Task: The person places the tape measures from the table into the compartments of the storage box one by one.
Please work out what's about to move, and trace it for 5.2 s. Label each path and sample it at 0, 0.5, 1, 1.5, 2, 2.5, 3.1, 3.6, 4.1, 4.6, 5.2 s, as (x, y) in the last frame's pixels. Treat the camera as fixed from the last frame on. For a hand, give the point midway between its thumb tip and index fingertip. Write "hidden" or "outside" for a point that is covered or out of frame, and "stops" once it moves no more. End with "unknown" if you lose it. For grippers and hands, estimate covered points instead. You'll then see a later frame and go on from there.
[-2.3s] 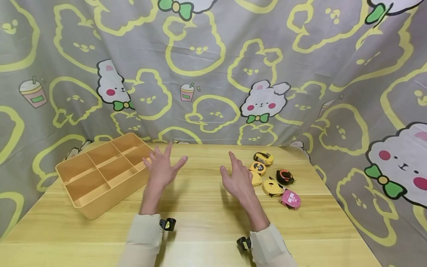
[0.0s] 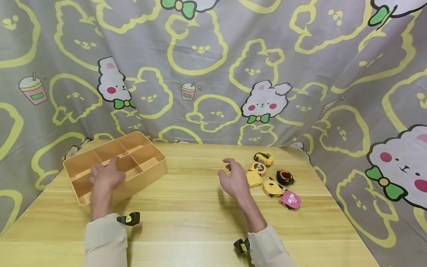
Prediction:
orange six-compartment storage box: (115, 171) (134, 169) (147, 168) (164, 168) (176, 169) (185, 171) (191, 173) (196, 175) stops
left hand: (115, 166) (134, 163) (148, 161) (165, 161) (177, 164) (185, 165) (192, 168) (196, 170) (195, 169) (189, 163) (160, 151)
right hand: (221, 166) (222, 165) (223, 164) (222, 165) (217, 168) (223, 167) (228, 168) (234, 169) stops

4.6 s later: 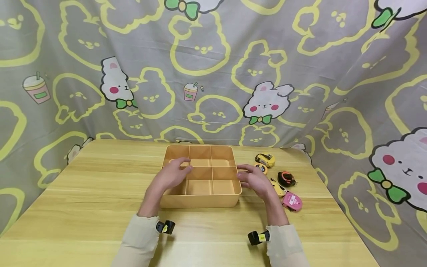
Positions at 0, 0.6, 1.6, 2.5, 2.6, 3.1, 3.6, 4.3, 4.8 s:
orange six-compartment storage box: (200, 177) (200, 177) (200, 176) (203, 178) (205, 179) (208, 186) stops
left hand: (191, 164) (161, 151) (164, 163) (168, 163) (169, 164) (171, 169) stops
right hand: (237, 171) (237, 171) (237, 172) (241, 175) (242, 176) (247, 184) (247, 187) stops

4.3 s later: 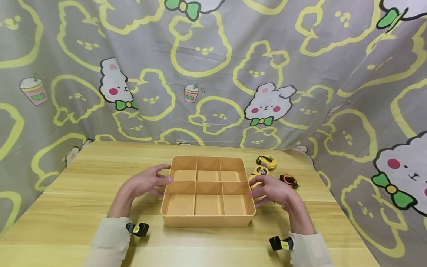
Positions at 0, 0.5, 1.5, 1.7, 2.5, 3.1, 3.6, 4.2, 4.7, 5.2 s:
right hand: (249, 191) (249, 191) (250, 192) (250, 195) (248, 187) (246, 181) stops

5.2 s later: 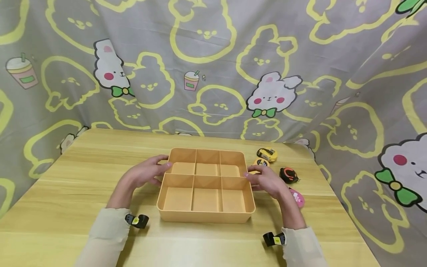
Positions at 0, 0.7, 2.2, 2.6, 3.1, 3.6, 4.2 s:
right hand: (246, 173) (246, 170) (246, 170) (247, 169) (254, 163) (259, 164) (255, 170)

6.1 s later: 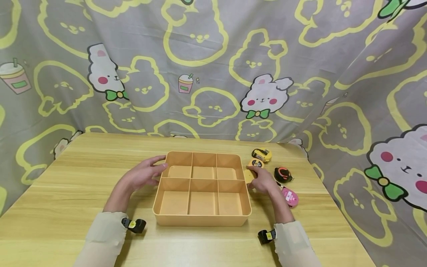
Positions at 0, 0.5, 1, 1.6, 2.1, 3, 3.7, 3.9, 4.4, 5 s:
plain yellow tape measure: (249, 176) (249, 175) (251, 172) (254, 165) (252, 161) (241, 158) (222, 156) (214, 156) (198, 159) (189, 161)
right hand: (249, 178) (250, 179) (252, 176) (256, 167) (254, 161) (242, 159) (222, 158) (214, 158) (198, 161) (189, 163)

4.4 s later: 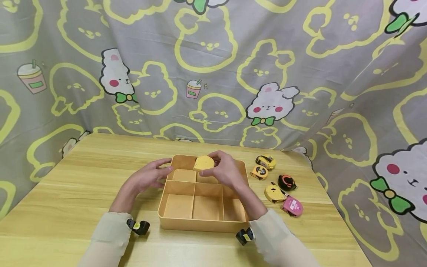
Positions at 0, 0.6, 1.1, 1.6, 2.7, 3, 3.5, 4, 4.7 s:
plain yellow tape measure: (204, 163) (195, 165) (189, 164) (186, 166) (185, 168) stops
right hand: (204, 166) (194, 167) (188, 166) (186, 170) stops

